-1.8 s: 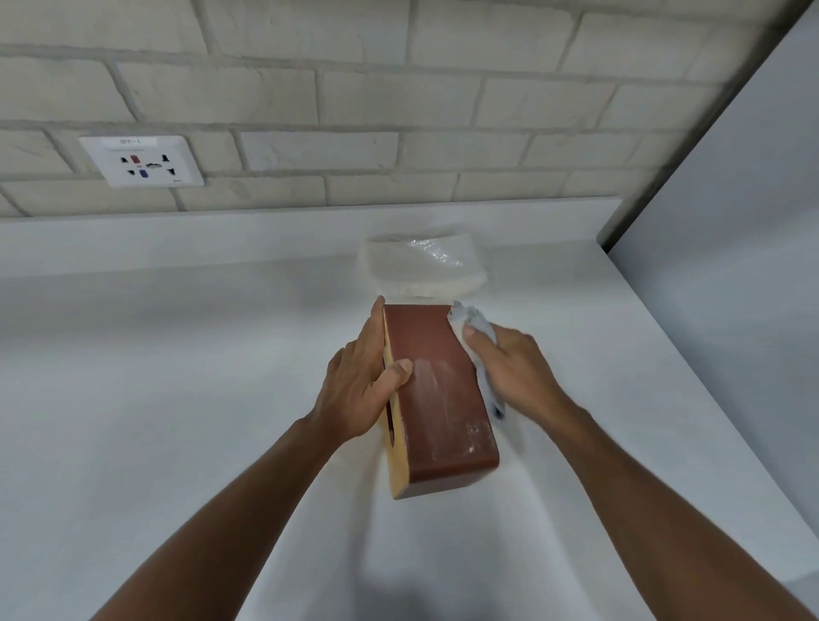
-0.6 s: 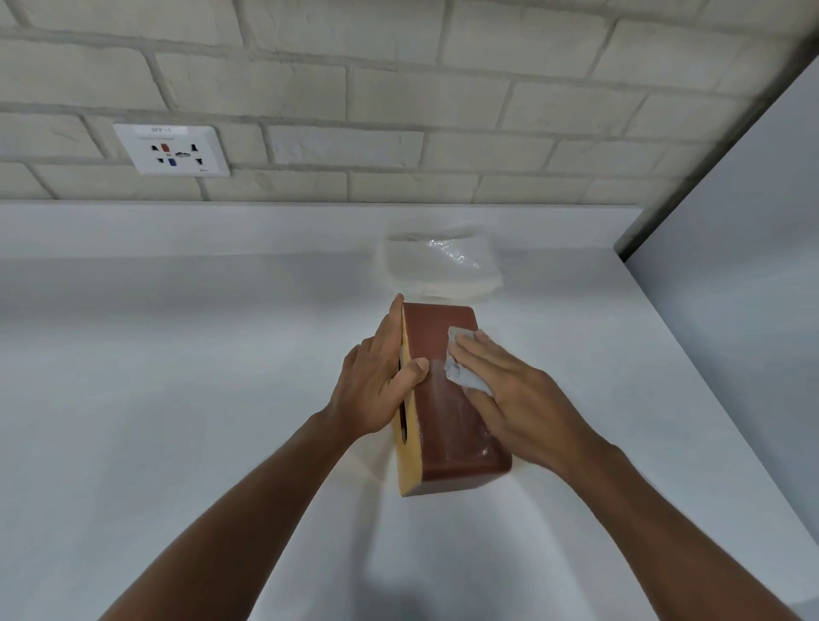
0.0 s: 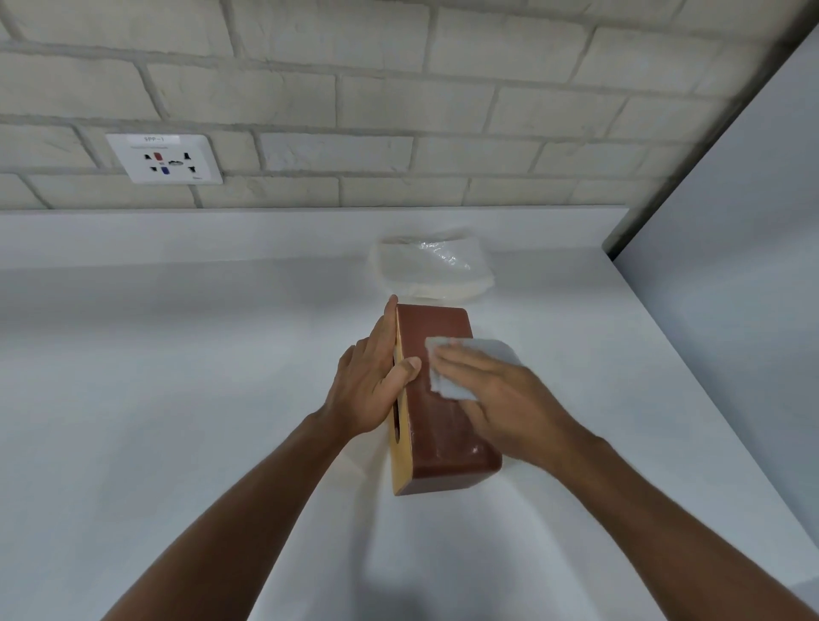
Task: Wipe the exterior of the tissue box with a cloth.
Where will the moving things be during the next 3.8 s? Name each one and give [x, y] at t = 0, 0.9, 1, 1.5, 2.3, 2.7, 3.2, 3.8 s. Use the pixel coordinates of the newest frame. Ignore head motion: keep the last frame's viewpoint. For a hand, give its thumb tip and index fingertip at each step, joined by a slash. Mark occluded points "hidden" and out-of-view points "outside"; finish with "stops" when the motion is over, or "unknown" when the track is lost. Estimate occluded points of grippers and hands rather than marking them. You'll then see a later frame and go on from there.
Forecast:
reddish-brown tissue box: [442, 402] [439, 412] [439, 412] [436, 413] [435, 414] [436, 426] [438, 411] [440, 419]
yellow wooden slotted lid: [398, 417] [396, 423] [397, 426] [394, 427] [395, 399] stops
grey cloth: [468, 362] [447, 360] [444, 366] [437, 356] [442, 361] [448, 380] [462, 376] [443, 376]
left hand: [408, 355]/[390, 297] [431, 400]/[403, 305] [430, 401]/[403, 305] stops
right hand: [466, 391]/[439, 358] [442, 385]/[411, 352] [443, 394]/[406, 361] [433, 377]/[402, 343] [441, 388]/[407, 355] [452, 407]/[415, 375] [472, 400]/[438, 360] [453, 397]/[410, 367]

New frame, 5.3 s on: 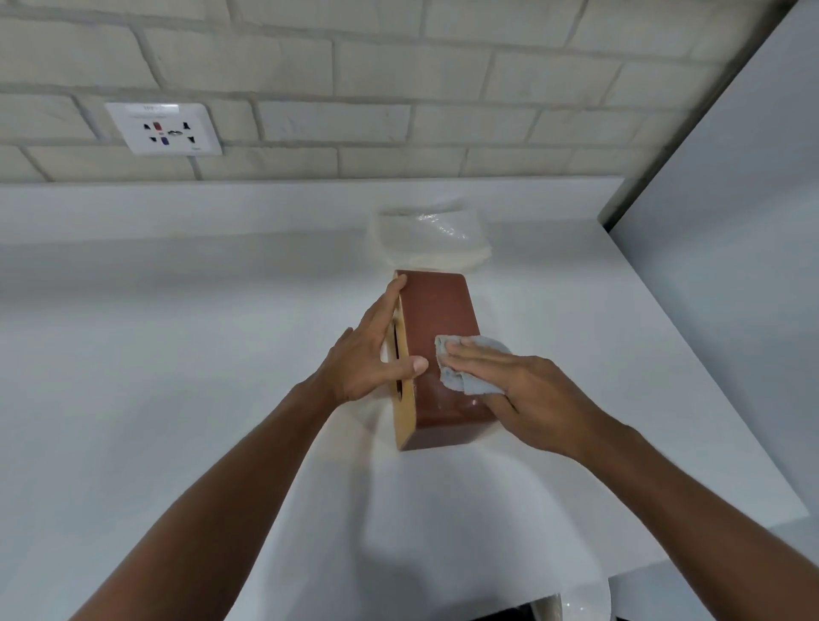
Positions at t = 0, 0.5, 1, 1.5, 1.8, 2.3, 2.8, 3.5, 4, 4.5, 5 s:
reddish-brown tissue box: [438, 359] [440, 372] [436, 381] [436, 336] [438, 347] [436, 351] [444, 351] [445, 348] [443, 344] [444, 346] [447, 352]
yellow wooden slotted lid: [399, 355] [402, 357] [399, 373] [396, 373] [397, 370] [400, 366] stops
grey cloth: [468, 362] [459, 339] [454, 352] [450, 372] [455, 392] [473, 382] [471, 402] [473, 391] [477, 384] [470, 380] [479, 402]
left hand: [434, 358]/[406, 272] [432, 359]/[400, 276] [432, 430]/[409, 323] [430, 428]/[406, 322] [427, 427]/[408, 322] [435, 423]/[409, 326] [434, 422]/[416, 325] [441, 418]/[419, 328] stops
right hand: [487, 385]/[446, 351] [463, 361]/[434, 326] [463, 374]/[430, 341] [449, 408]/[406, 379] [457, 427]/[418, 395] [484, 408]/[455, 368] [467, 437]/[437, 400] [471, 421]/[440, 384] [468, 412]/[438, 374] [479, 405]/[444, 369] [474, 432]/[448, 395]

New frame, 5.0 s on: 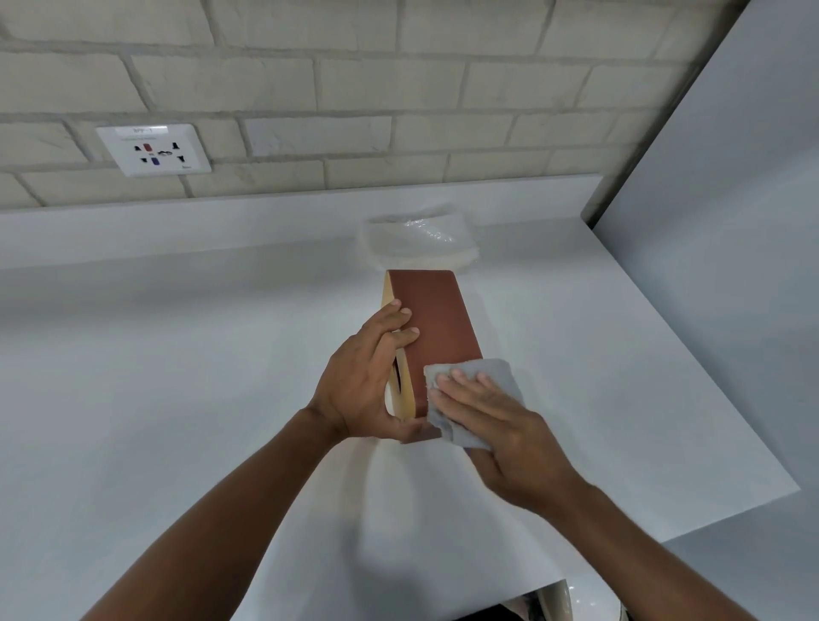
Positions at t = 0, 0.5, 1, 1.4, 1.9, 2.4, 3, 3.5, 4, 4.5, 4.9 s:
reddish-brown tissue box: [438, 350] [438, 351] [437, 355] [435, 359] [438, 356] [441, 353] [470, 314] [484, 293] [487, 298] [468, 334] [465, 323]
yellow wooden slotted lid: [399, 365] [399, 363] [399, 361] [397, 366] [395, 358] [396, 345] [424, 318] [438, 302] [449, 307] [431, 328] [419, 324]
grey cloth: [471, 394] [466, 404] [491, 403] [496, 400] [540, 405] [513, 401] [540, 300] [546, 284] [519, 252] [497, 263] [524, 256]
left hand: [437, 414]/[408, 330] [433, 416]/[409, 331] [431, 413]/[411, 329] [433, 414]/[413, 328] [432, 435]/[395, 318] [431, 420]/[401, 378] [470, 412]/[423, 242] [465, 364]/[454, 211] [480, 352]/[453, 227] [480, 290]/[413, 193] [462, 262]/[389, 205]
right hand: [468, 424]/[440, 389] [460, 436]/[430, 401] [489, 429]/[464, 393] [509, 421]/[482, 382] [546, 389]/[541, 360] [515, 376]/[498, 354] [538, 274]/[521, 293] [536, 250]/[515, 249] [512, 265]/[512, 218] [489, 290]/[472, 240] [527, 239]/[505, 231]

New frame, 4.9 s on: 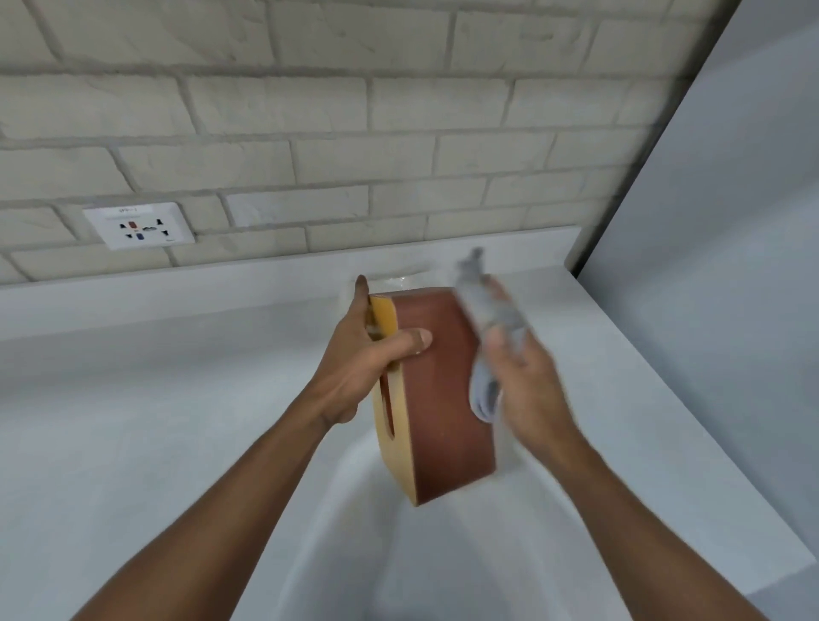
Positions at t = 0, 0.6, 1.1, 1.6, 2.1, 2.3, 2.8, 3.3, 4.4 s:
reddish-brown tissue box: [438, 394] [427, 337] [432, 382] [394, 346] [394, 355] [396, 352] [395, 348] [393, 344] [392, 328]
yellow wooden slotted lid: [390, 397] [407, 366] [388, 393] [375, 381] [365, 389] [379, 389] [374, 386] [377, 383] [371, 377]
grey cloth: [486, 333] [445, 354] [496, 330] [437, 370] [432, 429] [436, 364] [448, 393] [450, 388] [537, 333]
left hand: [429, 335]/[361, 275] [460, 388]/[391, 259] [422, 328]/[353, 269] [365, 302]/[353, 306] [357, 308]/[336, 311] [376, 311]/[353, 317] [355, 304]/[336, 313] [347, 310]/[347, 317] [308, 335]/[352, 354]
right hand: [484, 320]/[469, 304] [440, 345]/[429, 310] [491, 312]/[492, 280] [439, 378]/[433, 341] [425, 421]/[411, 381] [435, 339]/[443, 302] [458, 388]/[440, 381] [450, 371]/[432, 363] [551, 292]/[539, 283]

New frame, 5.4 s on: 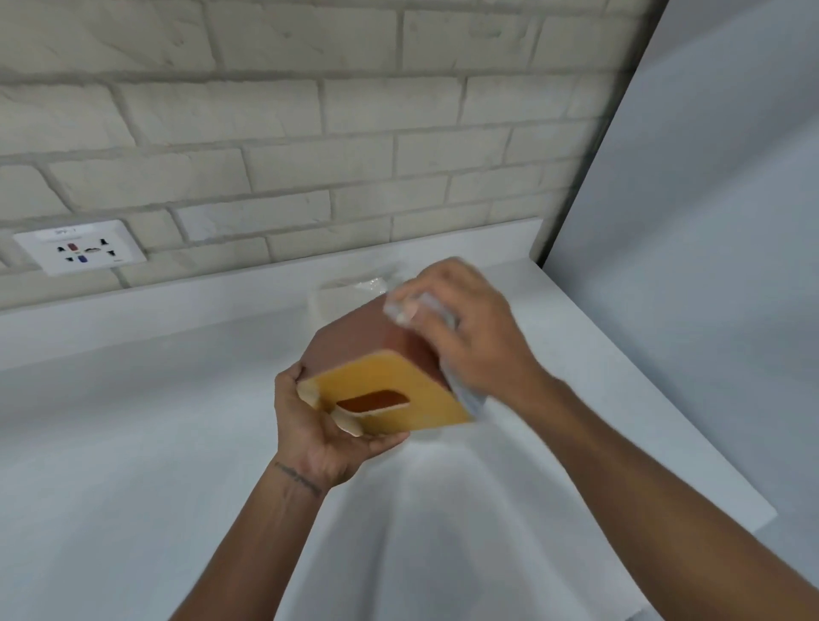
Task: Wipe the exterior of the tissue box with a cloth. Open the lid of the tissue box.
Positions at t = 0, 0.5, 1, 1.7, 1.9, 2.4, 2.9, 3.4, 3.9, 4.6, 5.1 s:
reddish-brown tissue box: [381, 343] [420, 322] [405, 404] [396, 437] [408, 478] stops
yellow wooden slotted lid: [380, 398] [412, 360] [403, 404] [390, 413] [392, 414] [392, 414] [392, 414] [392, 414] [392, 414] [408, 446] [405, 446]
grey cloth: [438, 330] [516, 384] [510, 454] [505, 451] [507, 403] [310, 429] [150, 506] [164, 520] stops
left hand: [314, 358]/[360, 365] [303, 329]/[339, 347] [336, 371]/[321, 410] [324, 390]/[308, 411] [320, 385]/[284, 371] [307, 407]/[300, 373] [48, 470]/[94, 416] [231, 405]/[241, 395] [378, 364]/[374, 346] [380, 440]/[382, 400] [387, 425]/[385, 383]
right hand: [410, 306]/[396, 300] [513, 295]/[493, 289] [475, 360]/[457, 387] [455, 373]/[444, 412] [464, 352]/[477, 353] [275, 380]/[276, 377] [170, 542]/[162, 514] [226, 435]/[233, 435] [422, 347]/[424, 346] [423, 426]/[418, 383] [421, 424]/[415, 387]

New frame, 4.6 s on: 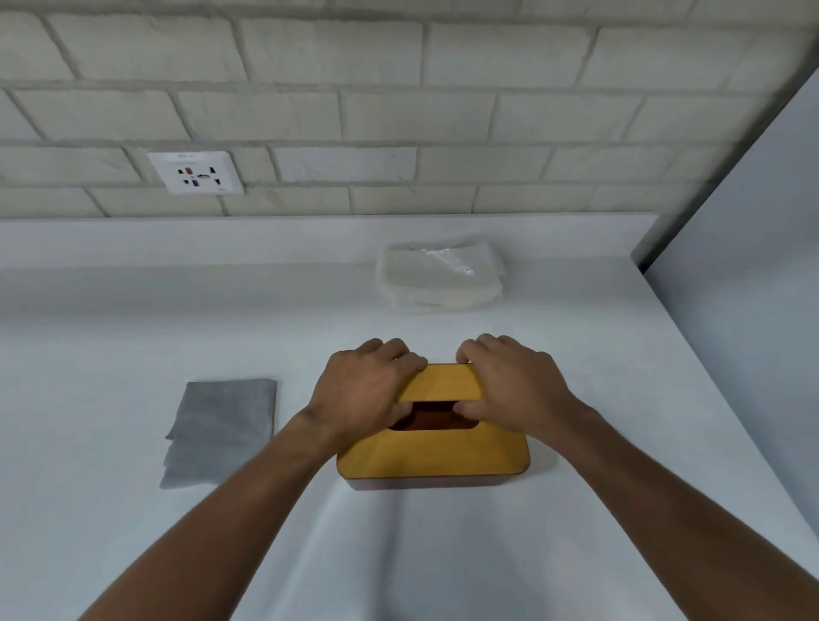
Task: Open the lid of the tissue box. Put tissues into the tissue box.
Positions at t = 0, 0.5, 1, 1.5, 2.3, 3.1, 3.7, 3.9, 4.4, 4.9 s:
yellow wooden slotted lid: [433, 419] [430, 418] [430, 375] [437, 345] [430, 360] stops
left hand: [409, 405]/[420, 368] [419, 393]/[427, 352] [430, 357]/[434, 334] [415, 331]/[409, 327] [401, 343]/[399, 314] [426, 294]/[413, 277] [401, 286]/[374, 265] [405, 286]/[376, 267] [389, 250]/[390, 256] [390, 228]/[391, 239]
right hand: [453, 404]/[460, 361] [452, 402]/[456, 364] [456, 373]/[453, 356] [500, 287]/[467, 341] [472, 359]/[491, 328] [502, 309]/[502, 306] [491, 283]/[490, 291] [477, 280]/[482, 290] [494, 264]/[488, 283] [497, 254]/[471, 287]

